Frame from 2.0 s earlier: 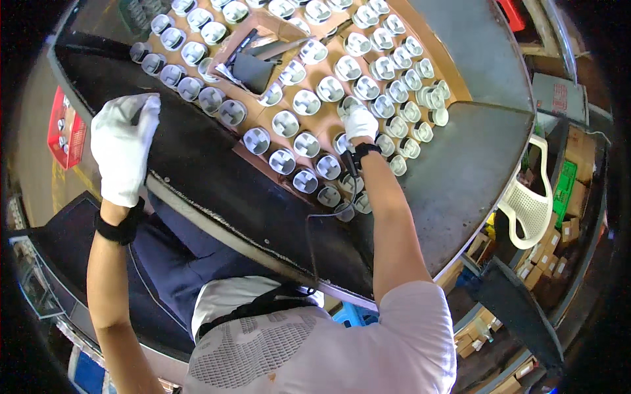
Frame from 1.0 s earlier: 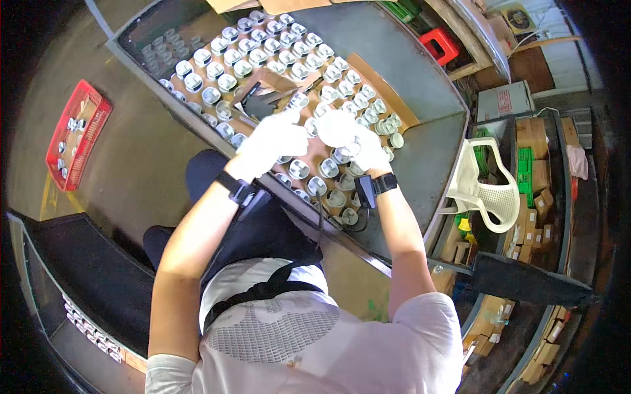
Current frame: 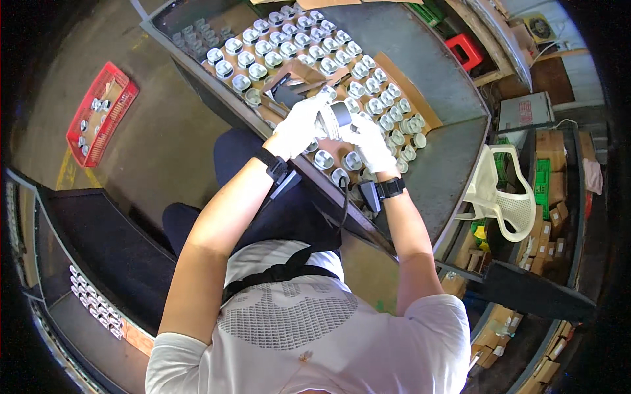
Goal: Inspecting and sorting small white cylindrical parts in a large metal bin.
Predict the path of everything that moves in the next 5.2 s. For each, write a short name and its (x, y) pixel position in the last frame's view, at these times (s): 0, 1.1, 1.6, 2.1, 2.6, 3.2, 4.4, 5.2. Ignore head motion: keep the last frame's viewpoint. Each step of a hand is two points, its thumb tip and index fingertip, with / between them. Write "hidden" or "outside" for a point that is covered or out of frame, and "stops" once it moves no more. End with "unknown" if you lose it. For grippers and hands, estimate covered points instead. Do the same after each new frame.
white metal piston with dark skirt: (335, 117) (337, 114) (336, 116) (334, 109) (333, 107) (324, 97) (312, 93) (311, 92)
left hand: (329, 117)/(334, 100) (342, 137)/(338, 100) (336, 131)/(336, 100) (340, 128)/(333, 94) (337, 125)/(333, 95) (340, 118)/(338, 102) (326, 106)/(321, 94) (332, 114)/(322, 100)
right hand: (341, 134)/(342, 126) (369, 106)/(359, 106) (358, 114)/(356, 115) (359, 119)/(355, 106) (351, 111)/(350, 105) (359, 119)/(356, 103) (353, 126)/(349, 111) (351, 119)/(350, 118)

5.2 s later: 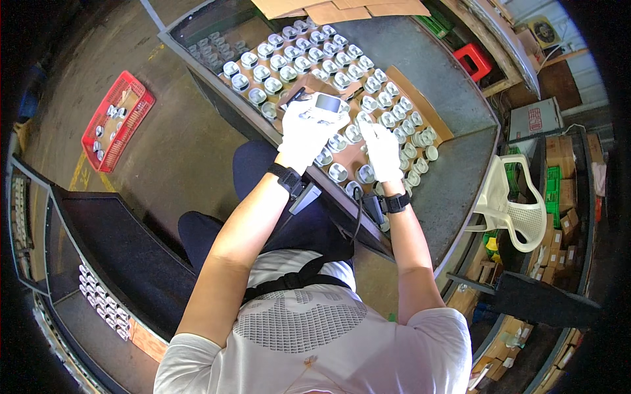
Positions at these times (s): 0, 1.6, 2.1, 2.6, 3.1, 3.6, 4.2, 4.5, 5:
white metal piston with dark skirt: (326, 106) (329, 111) (331, 113) (328, 114) (336, 123) (354, 135) (349, 164) stops
left hand: (346, 128)/(336, 115) (332, 126)/(337, 124) (335, 126)/(332, 109) (327, 110)/(333, 99) (331, 107)/(340, 102) (347, 128)/(343, 105) (317, 135)/(321, 123) (317, 138)/(324, 127) (315, 142)/(326, 126)
right hand: (365, 133)/(363, 132) (365, 139)/(360, 129) (366, 141)/(361, 128) (374, 128)/(367, 117) (355, 126)/(350, 123) (364, 144)/(358, 147) (358, 165)/(358, 165) (361, 156)/(362, 159) (373, 143)/(372, 138)

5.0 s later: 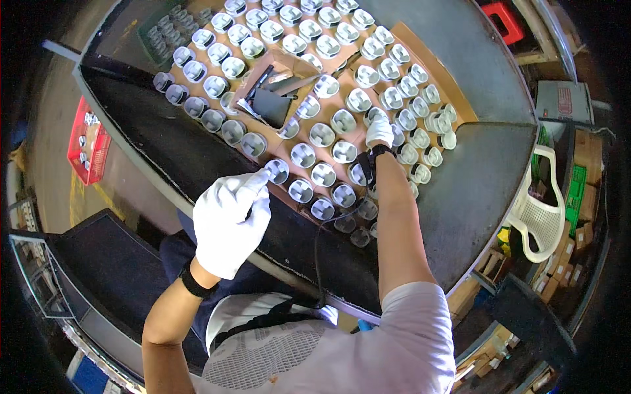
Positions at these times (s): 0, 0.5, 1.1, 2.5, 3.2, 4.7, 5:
white metal piston with dark skirt: (376, 118) (367, 122) (368, 131) (302, 181) (297, 181) (279, 203) (296, 186)
left hand: (258, 195)/(269, 174) (260, 189)/(263, 174) (284, 175)/(301, 150) (316, 206)/(306, 147) (318, 200)/(312, 144) (303, 203)/(301, 158) (289, 177)/(296, 132)
right hand: (374, 122)/(372, 115) (376, 138)/(377, 123) (377, 152)/(373, 129) (324, 184)/(323, 168) (336, 181)/(332, 163) (358, 166)/(347, 143) (338, 180)/(314, 184)

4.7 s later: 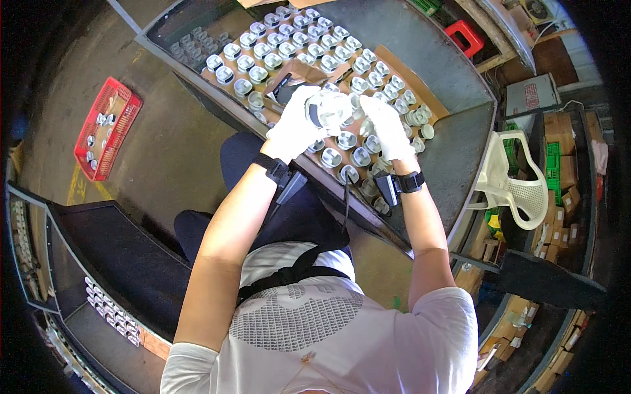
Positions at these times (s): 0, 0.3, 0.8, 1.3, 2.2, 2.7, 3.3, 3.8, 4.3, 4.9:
white metal piston with dark skirt: (328, 109) (327, 112) (343, 140) (364, 132) (354, 137) stops
white metal piston with dark skirt: hidden (381, 98) (381, 98) (381, 98) (382, 92) (372, 97) (376, 89) (393, 95) (354, 112) (339, 118)
left hand: (338, 122)/(335, 96) (329, 106)/(329, 87) (329, 118)/(330, 94) (295, 123)/(304, 111) (299, 129)/(312, 112) (297, 136)/(310, 114) (299, 129)/(309, 116) (307, 116)/(311, 109) (352, 131)/(358, 110) (338, 118)/(336, 94)
right hand: (367, 108)/(358, 100) (356, 117)/(339, 125) (362, 139)/(359, 145) (375, 128)/(377, 129) (376, 103)/(378, 108) (372, 100)/(370, 103) (366, 114)/(369, 110) (386, 113)/(383, 99) (369, 115)/(364, 105) (347, 130)/(343, 118)

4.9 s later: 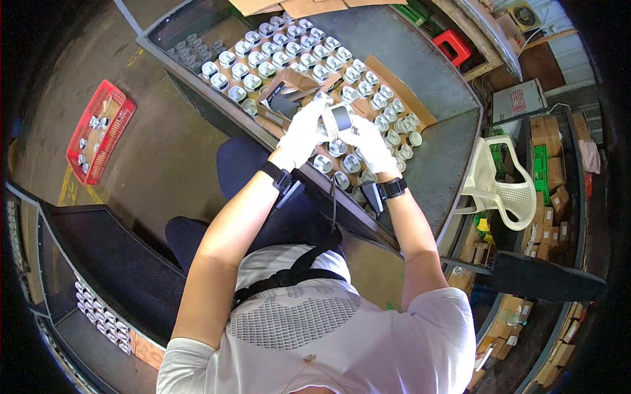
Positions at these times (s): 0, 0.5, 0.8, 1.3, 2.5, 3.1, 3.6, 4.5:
white metal piston with dark skirt: (336, 120) (335, 115) (337, 123) (338, 118) (328, 112) (360, 129) (367, 120) (361, 125)
left hand: (332, 123)/(330, 101) (342, 135)/(336, 101) (345, 147)/(344, 106) (343, 140)/(331, 103) (322, 113)/(326, 94) (312, 126)/(315, 110) (300, 138)/(314, 123) (298, 145)/(313, 131)
right hand: (340, 135)/(336, 124) (352, 136)/(349, 126) (355, 125)/(345, 124) (376, 113)/(366, 115) (344, 137)/(329, 139) (369, 140)/(366, 145) (372, 126)/(372, 129) (374, 107)/(375, 104)

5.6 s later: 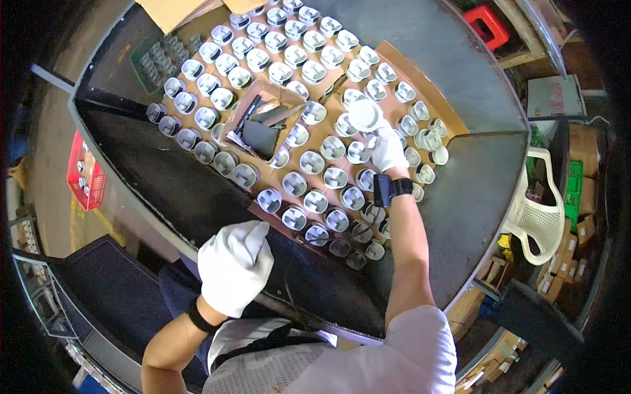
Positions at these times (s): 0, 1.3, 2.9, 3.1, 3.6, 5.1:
white metal piston with dark skirt: (364, 115) (258, 253) (285, 248) (280, 251) (291, 225) (254, 260)
left hand: (258, 243)/(266, 228) (311, 198)/(299, 167) (303, 251)/(296, 179) (302, 249)/(298, 182) (296, 230)/(302, 192) (296, 214)/(292, 166)
right hand: (371, 138)/(369, 126) (319, 207)/(307, 188) (340, 184)/(326, 154) (337, 190)/(325, 159) (331, 177)/(333, 152) (313, 211)/(310, 182)

